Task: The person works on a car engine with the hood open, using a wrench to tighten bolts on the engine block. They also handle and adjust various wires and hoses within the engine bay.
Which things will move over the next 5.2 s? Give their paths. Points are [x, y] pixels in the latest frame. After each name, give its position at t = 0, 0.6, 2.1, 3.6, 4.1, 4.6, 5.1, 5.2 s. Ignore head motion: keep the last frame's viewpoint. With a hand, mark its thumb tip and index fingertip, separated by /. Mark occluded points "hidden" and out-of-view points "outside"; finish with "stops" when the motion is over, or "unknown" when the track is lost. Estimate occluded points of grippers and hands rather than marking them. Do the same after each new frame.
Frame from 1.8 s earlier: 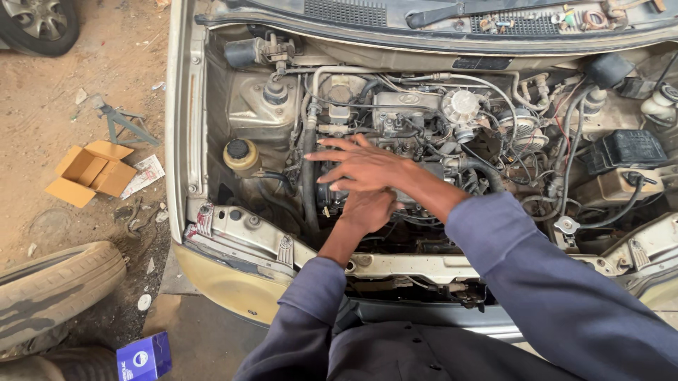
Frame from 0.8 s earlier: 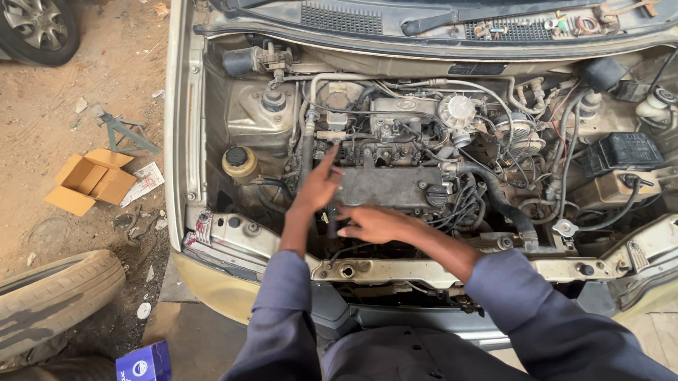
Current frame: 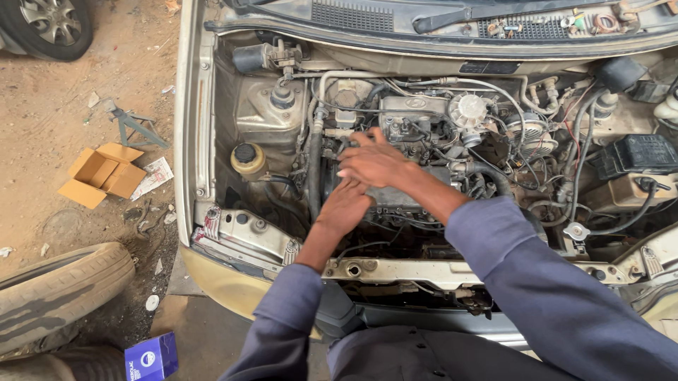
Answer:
dark metal T-handle wrench: [341, 186] [341, 177] [346, 175] [353, 177] [350, 167] [360, 183] [371, 199] [368, 198]
left hand: [364, 209]/[369, 205] [315, 189]/[325, 183] [324, 184]/[329, 181] [363, 204]/[367, 199] [347, 168]/[337, 171] [363, 169]/[362, 154] [366, 195]/[371, 191] [361, 196]/[369, 192]
right hand: [342, 175]/[347, 172] [360, 193]/[362, 185] [372, 192]/[372, 185] [357, 163]/[341, 162] [377, 197]/[383, 195] [344, 179]/[339, 185] [319, 177]/[324, 170] [320, 171]/[330, 163]

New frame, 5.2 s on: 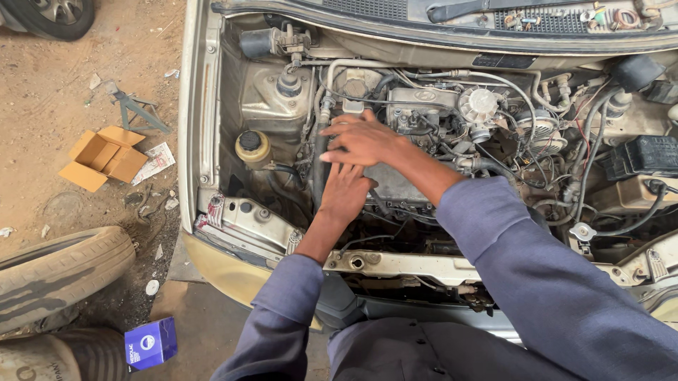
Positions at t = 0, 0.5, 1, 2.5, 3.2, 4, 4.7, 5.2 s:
dark metal T-handle wrench: [373, 190] [353, 163] [364, 170] [362, 168] [369, 168] [370, 167] [364, 171] [360, 171]
left hand: [366, 188]/[375, 185] [343, 177]/[339, 175] [366, 171]/[364, 164] [354, 174]/[349, 167] [359, 178]/[371, 166] [362, 175]/[370, 152] [365, 180]/[367, 167] [348, 168]/[349, 157]
right hand: [325, 160]/[335, 153] [384, 171]/[384, 161] [373, 164]/[375, 166] [389, 191]/[382, 162] [390, 165]/[376, 143] [391, 172]/[381, 153] [387, 165]/[380, 157] [389, 195]/[384, 185]

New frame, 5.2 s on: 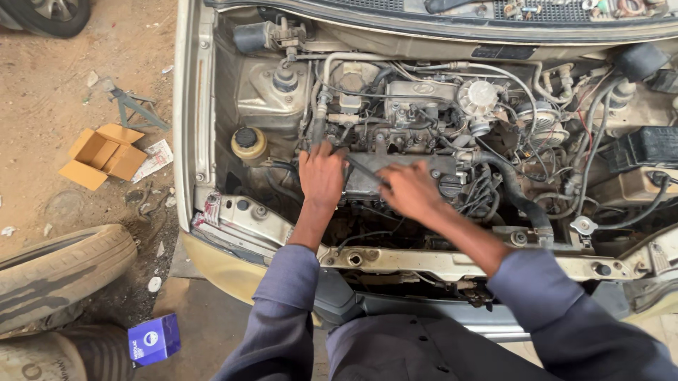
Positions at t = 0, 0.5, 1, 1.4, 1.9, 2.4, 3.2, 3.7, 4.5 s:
dark metal T-handle wrench: [357, 166] [363, 165] [357, 171] [364, 160] [361, 170] [363, 163] [352, 198] [359, 158] [355, 189]
left hand: [345, 164]/[346, 152] [357, 176]/[364, 161] [352, 167]/[365, 147] [364, 179]/[354, 134] [357, 170]/[347, 143] [352, 185]/[366, 155] [357, 177]/[373, 158] [348, 170]/[368, 154] [362, 186]/[359, 144]
right hand: [387, 190]/[382, 180] [383, 147]/[362, 134] [364, 223]/[363, 200] [393, 157]/[366, 135] [381, 206]/[387, 190] [384, 194]/[376, 192] [358, 221]/[355, 210] [395, 174]/[383, 145] [377, 211]/[370, 202]

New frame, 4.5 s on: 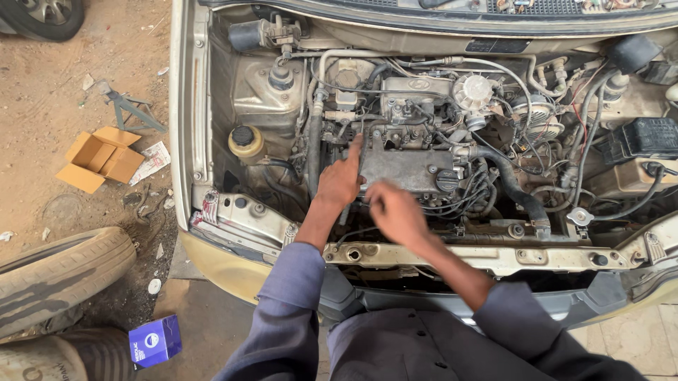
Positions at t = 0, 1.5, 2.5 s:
dark metal T-handle wrench: [352, 185] [354, 173] [347, 171]
left hand: [360, 182]/[355, 140] [317, 134]/[330, 129] [345, 124]/[353, 126]
right hand: [375, 206]/[367, 197] [372, 195]/[376, 198] [343, 191]/[354, 206]

